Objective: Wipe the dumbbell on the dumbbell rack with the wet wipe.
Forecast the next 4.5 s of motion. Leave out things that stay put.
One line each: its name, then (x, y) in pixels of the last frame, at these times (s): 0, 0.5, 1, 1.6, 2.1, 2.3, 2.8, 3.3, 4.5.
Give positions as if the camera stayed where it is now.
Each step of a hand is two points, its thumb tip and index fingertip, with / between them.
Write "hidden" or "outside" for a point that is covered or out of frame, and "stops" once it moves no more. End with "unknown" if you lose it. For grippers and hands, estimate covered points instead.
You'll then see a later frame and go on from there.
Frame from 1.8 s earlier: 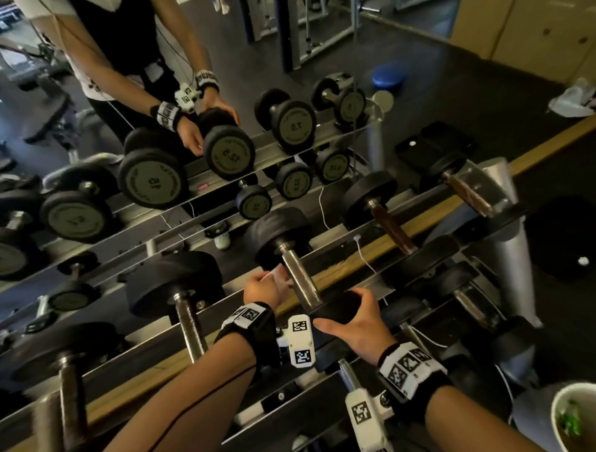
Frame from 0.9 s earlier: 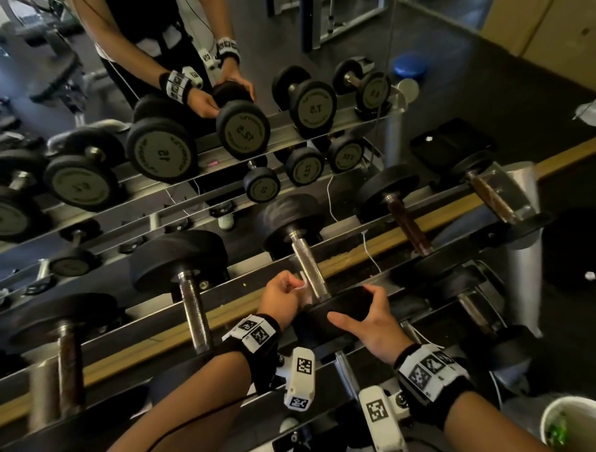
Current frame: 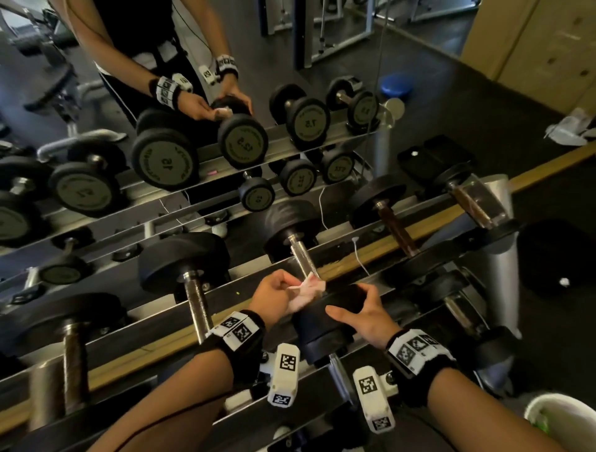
white wet wipe with pink stains: (306, 292) (302, 258) (323, 249) (423, 232) (425, 226) (419, 220) (408, 202) (392, 221) (390, 218)
left hand: (298, 293)/(298, 291) (287, 267)/(292, 253) (313, 251)/(319, 235) (420, 217)/(421, 215) (399, 241)/(391, 233) (402, 247)/(391, 246) (423, 257)/(407, 254) (420, 256)/(410, 257) (417, 255)/(412, 255)
right hand: (328, 312)/(353, 287) (323, 239)/(318, 250) (330, 250)/(335, 243) (430, 240)/(422, 219) (427, 213)/(430, 210) (424, 210)/(415, 206) (414, 195)/(401, 196) (406, 226)/(392, 228) (405, 219)/(387, 225)

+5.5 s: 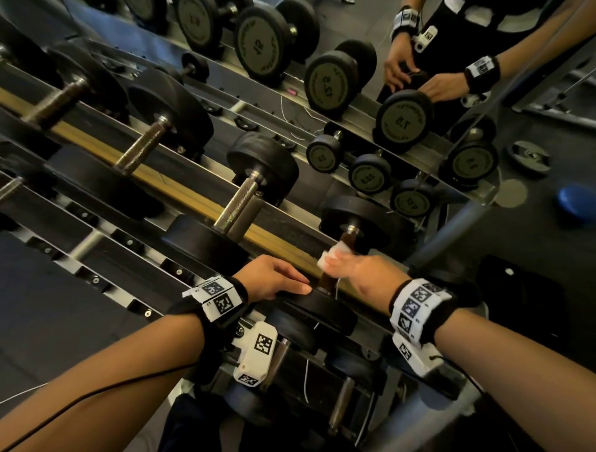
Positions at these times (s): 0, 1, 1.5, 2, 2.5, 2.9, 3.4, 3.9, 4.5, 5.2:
white wet wipe with pink stains: (334, 258) (338, 261) (368, 253) (347, 276) (347, 267) (352, 255) (364, 260) (361, 278) (358, 273) (355, 259)
right hand: (352, 279)/(322, 264) (353, 278)/(326, 257) (378, 251)/(370, 240) (353, 279)/(336, 267) (350, 278)/(336, 264) (354, 260)/(342, 250) (363, 259)/(357, 252) (364, 277)/(357, 261) (362, 274)/(363, 266) (355, 262)/(354, 250)

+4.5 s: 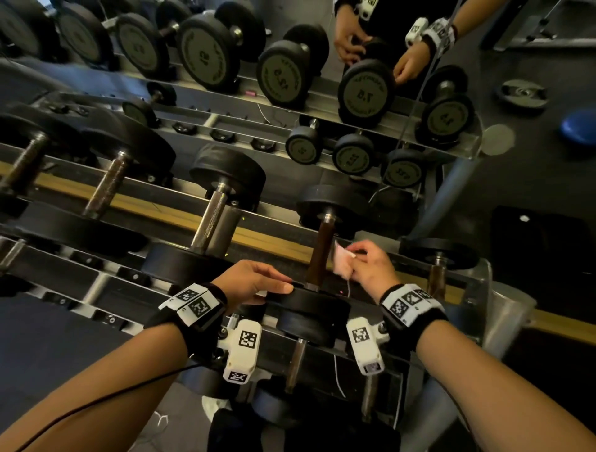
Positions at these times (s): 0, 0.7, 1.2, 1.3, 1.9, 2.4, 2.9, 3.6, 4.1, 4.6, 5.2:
white wet wipe with pink stains: (343, 260) (337, 246) (341, 241) (337, 240) (332, 256) (335, 243) (335, 272) (296, 261) (299, 240) (310, 239) (311, 238)
left hand: (290, 292)/(290, 285) (291, 293)/(291, 285) (291, 294)/(292, 287) (291, 294)/(291, 287) (291, 294)/(292, 285) (290, 293)/(291, 286) (293, 291)/(293, 284) (293, 253)/(294, 254) (297, 233)/(302, 233) (316, 245)/(323, 241) (315, 241)/(322, 236)
right hand: (348, 260)/(346, 252) (338, 250)/(335, 238) (345, 246)/(344, 242) (340, 247)/(339, 243) (333, 260)/(333, 260) (334, 254)/(331, 256) (337, 263)/(338, 263) (301, 239)/(312, 228) (304, 301)/(301, 285) (310, 308)/(312, 287) (309, 306)/(309, 286)

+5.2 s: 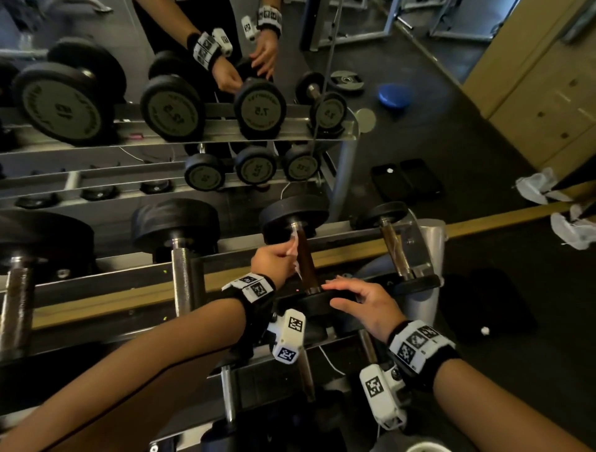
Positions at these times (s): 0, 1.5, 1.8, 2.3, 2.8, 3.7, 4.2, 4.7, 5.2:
white wet wipe with pink stains: (293, 249) (296, 264) (291, 262) (300, 256) (297, 238) (308, 287) (353, 253) (386, 252) (378, 241)
left hand: (298, 250)/(302, 243) (302, 263)/(305, 261) (285, 271)/(291, 257) (296, 266)/(304, 257) (293, 250)/(301, 240) (304, 289)/(314, 288) (346, 245)/(351, 235) (386, 251)/(381, 245) (374, 235)/(368, 232)
right hand: (329, 305)/(323, 288) (329, 304)/(323, 288) (330, 304)/(324, 288) (329, 305)/(323, 288) (329, 305)/(324, 289) (330, 302)/(325, 289) (400, 272)/(395, 262) (416, 277)/(418, 260) (419, 276)/(415, 267)

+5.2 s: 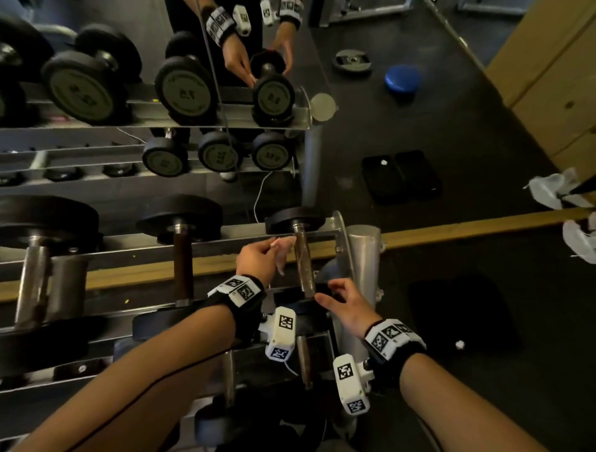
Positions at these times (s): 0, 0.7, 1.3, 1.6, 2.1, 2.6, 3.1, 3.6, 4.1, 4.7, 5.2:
white wet wipe with pink stains: (283, 251) (296, 249) (293, 248) (302, 274) (295, 242) (303, 273) (318, 260) (311, 250) (301, 266) (304, 265) (304, 257)
left hand: (276, 244)/(276, 239) (298, 256)/(303, 251) (293, 248)/(298, 247) (303, 280)/(307, 282) (284, 244)/(288, 231) (296, 281)/(307, 279) (312, 261)/(329, 265) (302, 258)/(318, 260) (300, 256)/(312, 261) (293, 260)/(306, 251) (288, 244)/(303, 241)
right hand: (315, 296)/(326, 282) (316, 297)/(325, 294) (318, 297)/(324, 293) (318, 296)/(324, 292) (317, 297)/(323, 292) (316, 297)/(324, 292) (319, 298)/(332, 288) (318, 296)/(332, 287) (316, 295)/(330, 273) (314, 259)/(317, 253) (304, 269)/(316, 258)

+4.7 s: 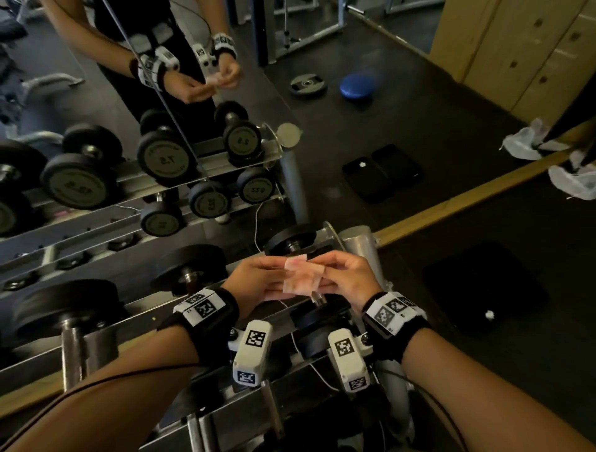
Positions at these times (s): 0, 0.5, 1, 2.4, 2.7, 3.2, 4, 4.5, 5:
white wet wipe with pink stains: (303, 277) (301, 271) (310, 267) (305, 260) (301, 256) (311, 262) (314, 273) (313, 272) (312, 268)
left hand: (292, 276)/(301, 265) (284, 263)/(297, 257) (308, 274)/(310, 259) (304, 261)/(306, 267) (303, 256)/(303, 258) (311, 263)/(316, 264) (315, 270)/(320, 273) stops
right hand: (310, 270)/(311, 264) (304, 281)/(312, 268) (320, 273)/(323, 263) (334, 309)/(341, 294) stops

